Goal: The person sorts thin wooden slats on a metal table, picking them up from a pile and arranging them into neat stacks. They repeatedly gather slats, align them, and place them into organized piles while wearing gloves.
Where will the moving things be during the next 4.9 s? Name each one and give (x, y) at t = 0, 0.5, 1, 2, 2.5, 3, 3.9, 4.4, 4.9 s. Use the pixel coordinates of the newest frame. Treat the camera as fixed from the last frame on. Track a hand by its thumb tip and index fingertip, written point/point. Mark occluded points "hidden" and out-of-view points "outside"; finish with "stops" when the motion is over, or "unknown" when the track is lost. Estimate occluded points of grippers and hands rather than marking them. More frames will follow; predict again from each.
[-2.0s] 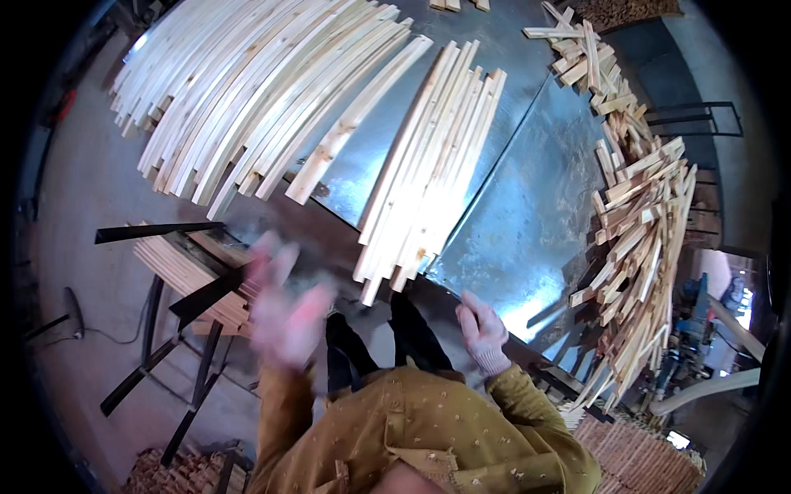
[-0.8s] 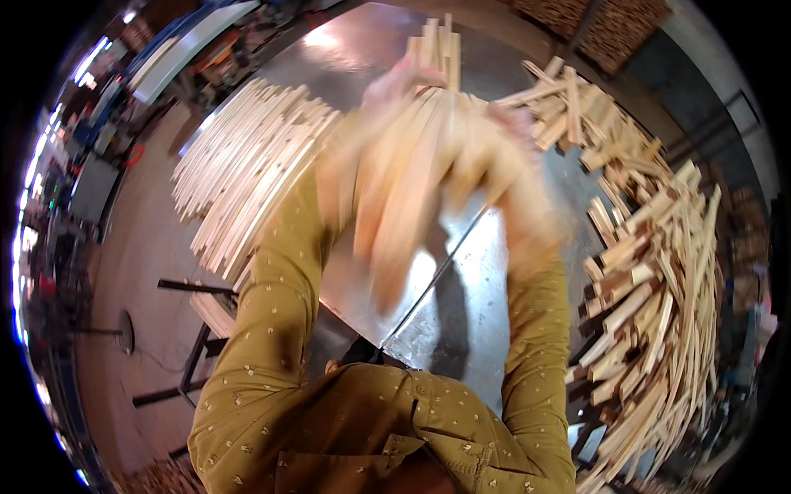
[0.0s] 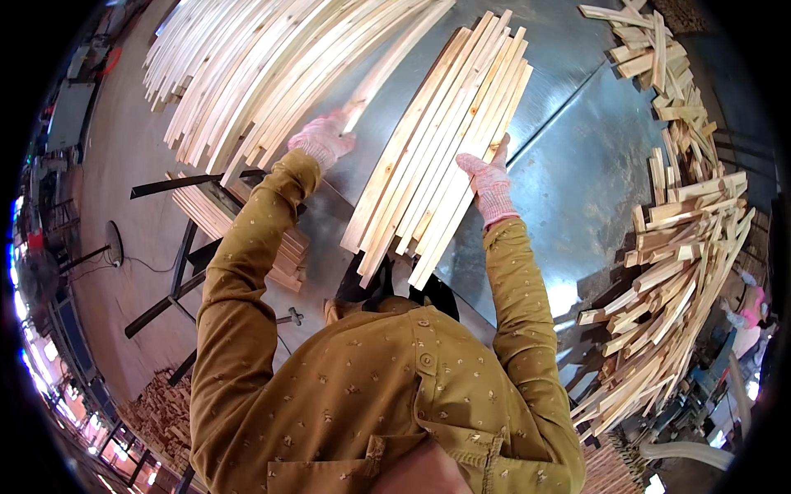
bundle of wooden slats: (439, 142) (422, 141) (425, 143) (385, 124) (363, 99) stops
knotty wooden slat: (383, 68) (342, 75) hidden hidden hidden hidden hidden hidden hidden
wooden slat: (398, 136) (385, 135) (373, 137) (227, 226) hidden hidden hidden hidden hidden
wooden slat: hidden hidden hidden hidden hidden (633, 229) (574, 238) (542, 231) (575, 256)
wooden slat: hidden hidden hidden hidden hidden hidden (582, 246) (558, 220) (558, 220)
left hand: (347, 135)/(334, 117) (317, 119)/(307, 81) (347, 223)/(339, 203) (246, 251)/(245, 250) (200, 233)/(194, 216) (615, 225)/(605, 225) (569, 235)/(563, 251) (557, 234)/(544, 228) (574, 257)/(574, 255)
right hand: (456, 160)/(502, 140) (450, 162)/(498, 139) (441, 150)/(486, 126) (444, 130)/(462, 118) (628, 223)/(645, 223) (617, 266)/(629, 251) (549, 302)/(562, 291) (640, 251)/(649, 254) (625, 298)/(641, 302)

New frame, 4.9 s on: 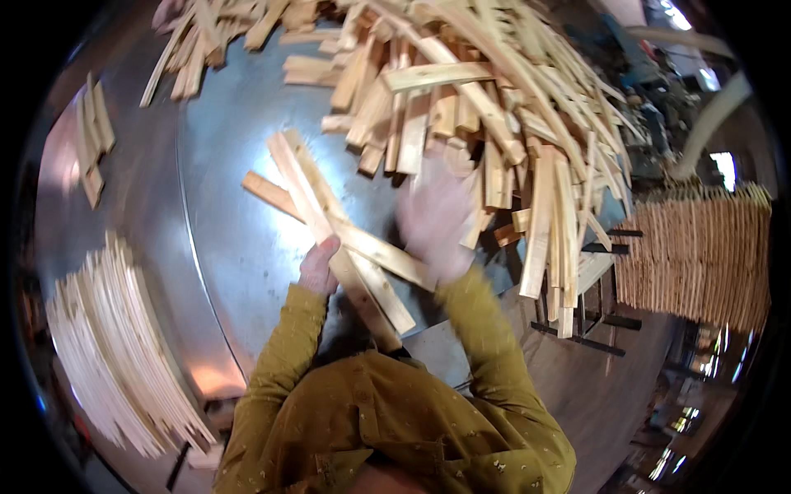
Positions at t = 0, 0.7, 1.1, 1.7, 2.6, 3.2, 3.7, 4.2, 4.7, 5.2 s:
pale wooden slat: (331, 237) (261, 267) (242, 274) (257, 274) outside hidden hidden hidden hidden hidden
small bunch of wooden slats: hidden (313, 191) (303, 203) (330, 201) (243, 267) (256, 281) (244, 328) (250, 267) (184, 278) hidden
left hand: (334, 239)/(344, 229) (252, 258)/(253, 259) (240, 269)/(223, 272) (259, 278)/(248, 268) outside (228, 465)/(229, 466) (230, 359)/(236, 340) (273, 292)/(257, 290) (212, 329)/(188, 324) (135, 382)/(122, 382)
right hand: (406, 200)/(429, 176) (383, 236)/(391, 188) (317, 253)/(334, 218) (351, 267)/(368, 221) (273, 304)/(275, 256) (281, 326)/(291, 289) (262, 323)/(244, 332) (273, 311)/(276, 284) (296, 312)/(289, 293) (273, 289)/(265, 267)

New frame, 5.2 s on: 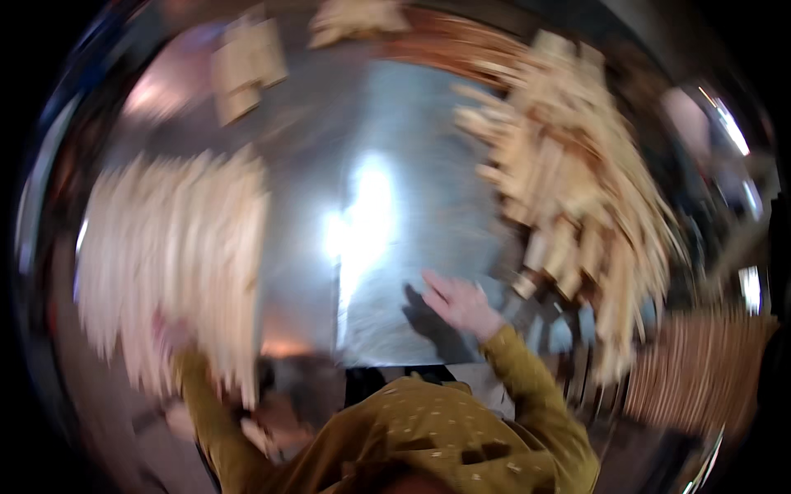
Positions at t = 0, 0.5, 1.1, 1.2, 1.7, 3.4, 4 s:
long wooden slat: hidden (588, 145) (559, 179) (600, 135) (611, 151) hidden hidden
tan wooden slat: hidden hidden (426, 208) (410, 226) (391, 239) (238, 432) (225, 422)
wooden slat: hidden hidden hidden hidden hidden (353, 260) (371, 275)
left hand: (174, 313)/(156, 304) (399, 238)/(382, 217) (405, 168)/(429, 170) (392, 184)/(420, 192) (356, 215)/(374, 210) (282, 434)/(253, 437) (236, 421)/(237, 426)
right hand: (433, 289)/(430, 268) (581, 153)/(587, 147) (578, 197)/(572, 190) (599, 148)/(602, 142) (595, 143)/(596, 147) (384, 215)/(408, 189) (356, 313)/(385, 280)

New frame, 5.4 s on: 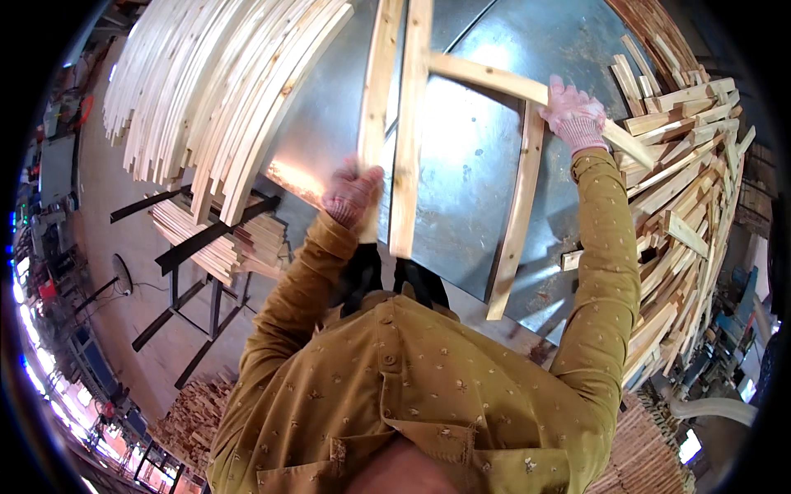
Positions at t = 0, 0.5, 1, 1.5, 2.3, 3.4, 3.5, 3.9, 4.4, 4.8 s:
wooden slat: (376, 105) (375, 78) (343, 66) (454, 141) (412, 171) (412, 171) (412, 171) (460, 155) (441, 156) (276, 50)
wooden slat: (412, 123) (412, 123) (425, 49) (518, 123) (206, 277) (218, 253) hidden hidden hidden hidden
wooden slat: (544, 96) (453, 116) (351, 62) (465, 142) hidden hidden hidden hidden hidden hidden
wooden slat: (520, 210) (520, 210) (520, 210) (516, 139) hidden hidden hidden hidden hidden hidden
left hand: (376, 169)/(377, 159) (388, 188)/(369, 139) (337, 192)/(319, 141) (438, 224)/(430, 167) (187, 290)/(152, 257) (213, 247)/(216, 249) (212, 246)/(216, 246) (148, 294)/(147, 290) (436, 208)/(407, 160) (266, 119)/(236, 97)
right hand: (539, 106)/(559, 92) (453, 94)/(436, 117) (430, 155)/(457, 138) (469, 173)/(484, 158) (449, 119)/(379, 109) (247, 268)/(240, 259) (264, 239)/(257, 218) (410, 175)/(475, 188) (414, 215)/(414, 206) (440, 212)/(440, 211)

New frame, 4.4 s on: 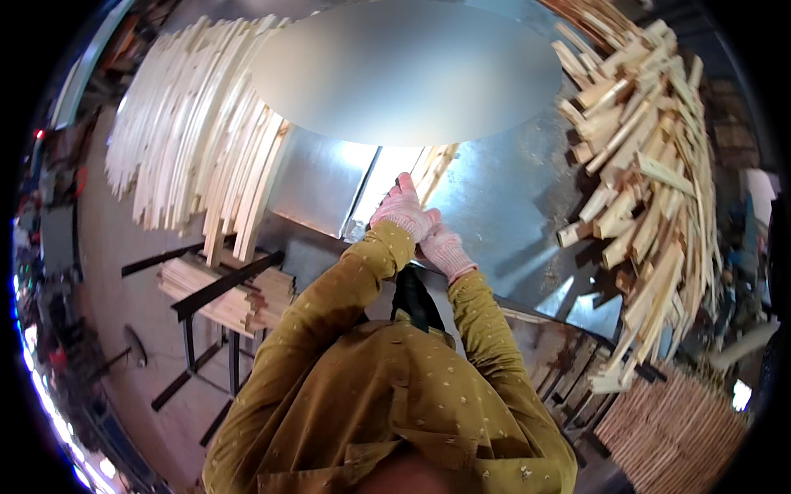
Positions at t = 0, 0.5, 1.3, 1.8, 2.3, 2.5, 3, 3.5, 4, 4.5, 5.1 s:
wooden slat: (426, 173) (265, 105) hidden hidden hidden hidden hidden hidden hidden hidden hidden
long wooden slat: hidden hidden (685, 191) (680, 139) (549, 102) (526, 103) (495, 111) (495, 111) (495, 111) (511, 88) (464, 89)
small bunch of wooden slats: hidden hidden hidden (653, 160) (586, 158) (522, 163) (519, 145) (404, 145) (413, 114) (442, 134) (423, 139)
left hand: (433, 216)/(397, 181) (266, 166)/(236, 150) (555, 147)/(547, 138) (583, 158)/(573, 149) (471, 142)/(503, 167) (462, 173)/(470, 186) (459, 174)/(462, 171) (431, 175)/(433, 180) (434, 175)/(401, 152) (435, 201)/(402, 153) (416, 188)/(385, 148)
right hand: (414, 232)/(413, 225) (438, 223)/(437, 224) (598, 183)/(625, 200) (641, 140)/(670, 165) (534, 234)/(574, 214) (512, 233)/(529, 216) (481, 214)/(524, 193) (457, 202)/(485, 173) (424, 196)/(431, 177) (618, 158)/(642, 175) (553, 273)/(565, 246)

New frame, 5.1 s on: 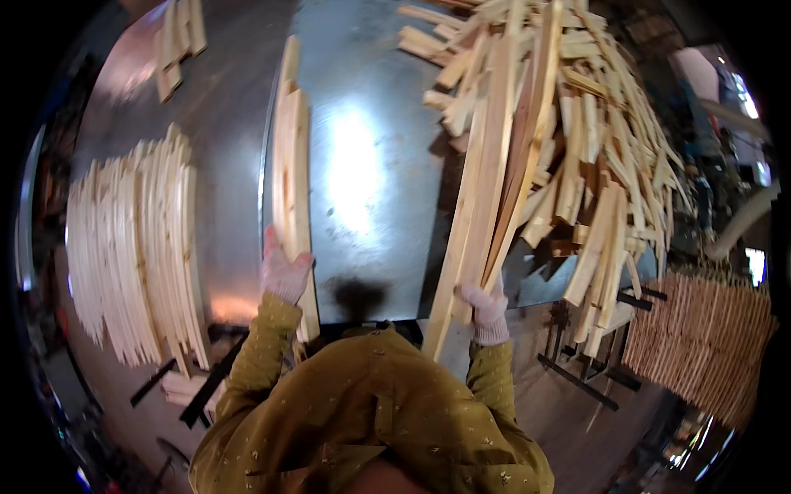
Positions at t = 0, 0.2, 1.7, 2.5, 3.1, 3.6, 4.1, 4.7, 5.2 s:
long wooden slat: (282, 167) (273, 177) (261, 174) stops
long tan wooden slat: (529, 142) (445, 117) (288, 21) (288, 21) (288, 21) (288, 21) (288, 21) (288, 21) hidden
wooden slat: (455, 235) (384, 197) (379, 192) (300, 197) hidden hidden hidden hidden hidden
pale wooden slat: hidden (417, 148) (417, 148) (423, 124) (331, 186) (292, 217) hidden hidden hidden
reddish wooden slat: hidden (405, 145) (405, 145) (405, 145) (390, 194) (308, 194) stops
pair of wooden slats: hidden hidden hidden hidden hidden hidden (465, 42) (380, 121) (350, 113)
pale wooden slats: hidden hidden hidden hidden hidden hidden (502, 93) (497, 89) (482, 102)
left hand: (306, 254)/(268, 228) (301, 251)/(260, 222) (280, 64)/(243, 59) (366, 217)/(355, 201) (342, 240)/(321, 230) (266, 268)/(250, 258) (470, 95)/(450, 71) (384, 143)/(363, 127) (314, 149)/(353, 150)
right hand: (463, 285)/(473, 248) (443, 211)/(452, 194) (377, 271)/(391, 239) (401, 214)/(421, 185) (377, 265)/(391, 246) (409, 169)/(443, 143) (497, 106)/(519, 110) (444, 163)/(464, 145) (381, 211)/(370, 210)

